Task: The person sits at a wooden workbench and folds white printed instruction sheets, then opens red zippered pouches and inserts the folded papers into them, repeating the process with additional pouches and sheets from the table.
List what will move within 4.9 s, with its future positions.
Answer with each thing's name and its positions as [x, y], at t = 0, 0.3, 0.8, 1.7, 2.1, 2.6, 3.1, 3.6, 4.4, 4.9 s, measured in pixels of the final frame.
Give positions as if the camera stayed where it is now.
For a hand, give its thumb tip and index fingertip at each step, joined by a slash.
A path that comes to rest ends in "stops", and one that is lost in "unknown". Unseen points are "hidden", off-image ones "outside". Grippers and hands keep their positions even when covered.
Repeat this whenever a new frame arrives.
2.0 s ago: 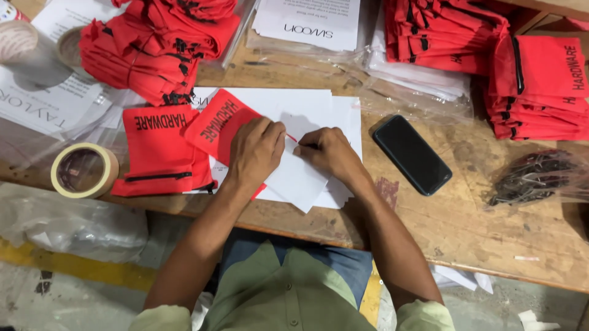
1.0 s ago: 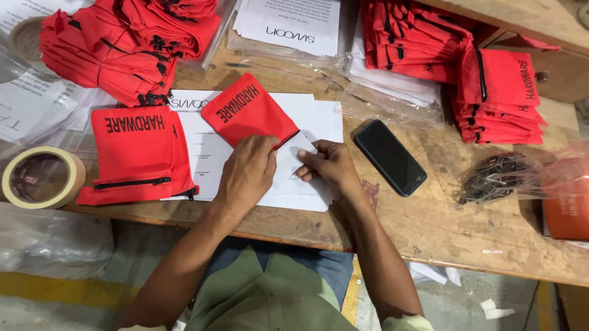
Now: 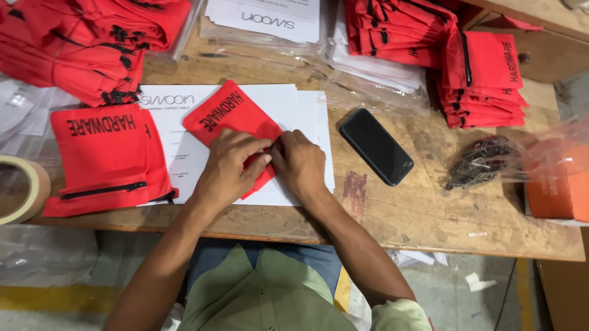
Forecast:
red zippered HARDWARE pouch: [234, 131] [236, 130] [385, 47] [473, 51] [460, 57] stops
white Swoon coffee table instruction sheet: [219, 145] [219, 145] [219, 145] [219, 145] [219, 145] [219, 145] [231, 160] [225, 150] stops
white Swoon care sheet: [265, 15] [265, 15] [265, 15] [265, 15] [265, 15] [265, 15] [265, 15] [265, 15] outside outside
left hand: [267, 159]/[267, 143] [261, 171]/[262, 153] [270, 176]/[270, 148] [265, 175]/[266, 151] [229, 179]/[234, 168] [212, 163]/[204, 143] [261, 133]/[254, 98] [258, 127]/[259, 113] [258, 122]/[254, 109] [257, 122]/[253, 109]
right hand: [269, 152]/[278, 144] [280, 140]/[294, 120] [376, 91]/[384, 63] [432, 73]/[451, 66] [266, 120]/[273, 81] [255, 109]/[267, 86] [272, 129]/[266, 112] [306, 95]/[303, 54] [277, 39]/[276, 35] [271, 44]/[275, 37]

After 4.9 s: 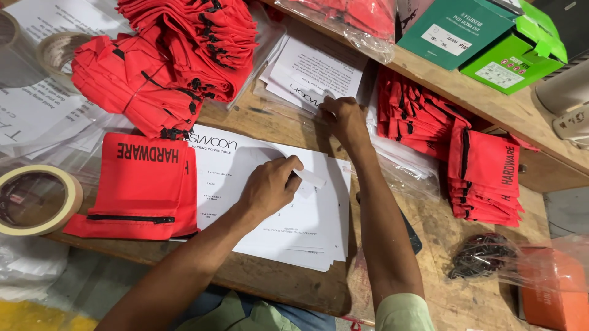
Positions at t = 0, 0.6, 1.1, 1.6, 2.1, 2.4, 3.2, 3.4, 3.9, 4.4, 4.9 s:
white Swoon coffee table instruction sheet: [258, 196] [266, 198] [276, 219] [284, 236] [336, 246] [333, 239] [340, 259] [343, 262] [340, 263] [337, 259] [317, 224]
white Swoon care sheet: [318, 74] [333, 132] [356, 263] [372, 263] [355, 236] [344, 240] [338, 261] [343, 263] [341, 264] [339, 260] hidden
left hand: [299, 178]/[297, 167] [287, 156]/[283, 160] [325, 199]/[316, 198] [352, 212]/[342, 213] [296, 190]/[282, 149] [305, 212]/[299, 169] [324, 207]/[329, 192] [326, 203]/[327, 199] [321, 208]/[325, 197] [312, 198]/[322, 193] [279, 170]/[288, 157]
right hand: [319, 114]/[323, 109] [361, 169]/[354, 155] [379, 269]/[369, 267] [377, 263]/[362, 245] [390, 269]/[387, 259] [396, 269]/[392, 261] [405, 281]/[405, 292] [407, 282]/[407, 292] [408, 287]/[403, 287] [404, 279]/[405, 287] [370, 259]/[394, 238]

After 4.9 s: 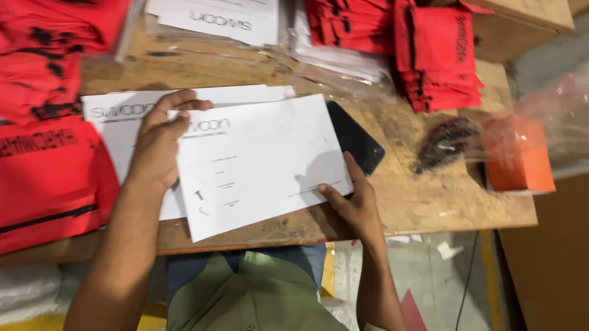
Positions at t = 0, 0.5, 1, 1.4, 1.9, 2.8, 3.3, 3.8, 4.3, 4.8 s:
white Swoon coffee table instruction sheet: [262, 165] [258, 164] [262, 162] [222, 155] [231, 156] [228, 159] [233, 157] [227, 167] [220, 161] [220, 168]
left hand: [194, 119]/[201, 100] [188, 113]/[193, 101] [186, 111]/[188, 98] [175, 112]/[177, 91] [156, 104]/[177, 104] [194, 128]/[186, 108] [193, 134]/[191, 108] [188, 134]/[181, 105] [190, 134]/[180, 104] [193, 124]/[167, 82]
right hand: [328, 185]/[350, 156] [322, 202]/[341, 167] [326, 197]/[348, 159] [278, 195]/[264, 168] [254, 215]/[226, 196] [247, 226]/[226, 200] [227, 162]/[233, 131] [216, 141]/[224, 107] [257, 204]/[267, 168] [274, 172]/[279, 132]

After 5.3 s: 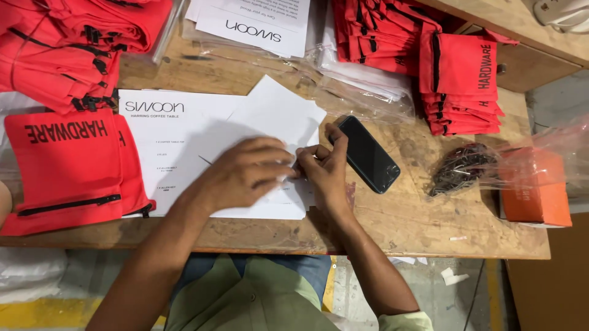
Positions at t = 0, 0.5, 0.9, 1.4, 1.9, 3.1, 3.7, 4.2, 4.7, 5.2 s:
white Swoon coffee table instruction sheet: [265, 133] [276, 124] [277, 124] [254, 132] [246, 144] [249, 147] [252, 141] [246, 143] [253, 147] [251, 143]
left hand: [273, 172]/[285, 164] [280, 199]/[278, 196] [272, 162]/[269, 159] [264, 174]/[266, 152] [214, 135]/[204, 107] [237, 150]/[273, 127] [241, 151]/[283, 139] [246, 153]/[265, 126] [241, 147]/[242, 108] [242, 146]/[245, 105]
right hand: [305, 149]/[318, 130] [304, 124]/[309, 129] [303, 141]/[308, 132] [288, 170]/[283, 146] [291, 171]/[263, 153] [291, 172]/[265, 149] [299, 180]/[291, 158] [296, 179]/[285, 154] [265, 131]/[259, 113] [283, 160]/[292, 149]

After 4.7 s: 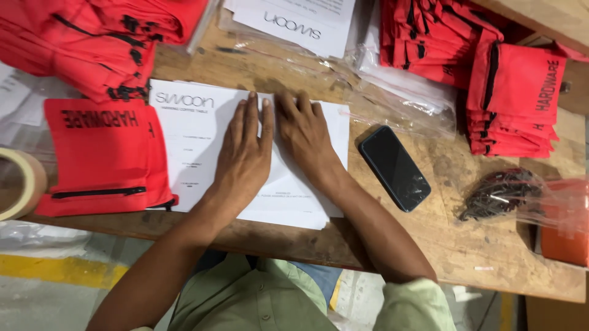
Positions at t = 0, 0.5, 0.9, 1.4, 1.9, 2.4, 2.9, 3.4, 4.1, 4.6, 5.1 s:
white Swoon coffee table instruction sheet: [271, 143] [270, 139] [277, 132] [300, 128] [293, 124] [291, 126] [302, 106] [322, 124] [316, 110] [305, 112] [325, 98]
red zippered HARDWARE pouch: [98, 156] [98, 156] [98, 156] [98, 156] [98, 156] [101, 164] [201, 118] [260, 121] [255, 117] [253, 116] [225, 165]
left hand: [259, 142]/[264, 101] [261, 141]/[267, 99] [268, 137]/[259, 97] [254, 134]/[236, 83] [203, 180]/[171, 146] [151, 197]/[135, 180] [227, 154]/[228, 133] [294, 156]/[279, 120] [285, 149]/[280, 142] [293, 142]/[284, 138] [250, 192]/[255, 176]
right hand: [286, 127]/[281, 107] [302, 160]/[312, 148] [289, 136]/[309, 138] [330, 122]/[344, 95] [300, 147]/[349, 85] [303, 147]/[344, 87] [307, 135]/[295, 127] [300, 139]/[293, 145] [306, 138]/[299, 135] [304, 137]/[300, 135] [330, 115]/[330, 117]

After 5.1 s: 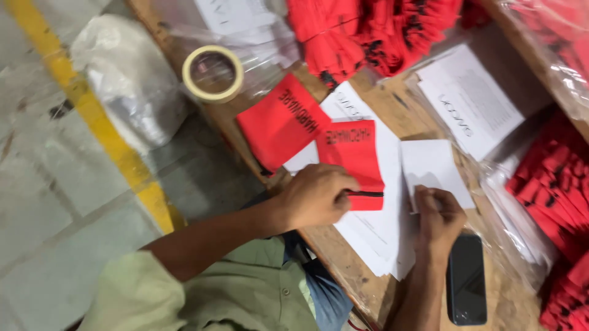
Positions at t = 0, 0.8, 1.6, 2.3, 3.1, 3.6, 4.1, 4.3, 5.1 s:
white Swoon coffee table instruction sheet: [434, 175] [434, 208] [389, 228] [392, 219] [373, 210] [362, 205] [353, 200] [384, 206] [370, 208]
red zippered HARDWARE pouch: [350, 165] [359, 170] [356, 159] [361, 163] hidden hidden [339, 187] [369, 148] [394, 150]
left hand: [349, 198]/[359, 188] [356, 183]/[351, 178] [359, 195]/[352, 190] [364, 193]/[361, 184] unknown
right hand: [429, 190]/[428, 191] [417, 225]/[428, 215] [376, 242]/[380, 234] [376, 239]/[382, 229] [349, 226]/[357, 207] [320, 201]/[339, 190] [315, 212]/[337, 194] [360, 214]/[378, 207] [356, 224]/[365, 203]

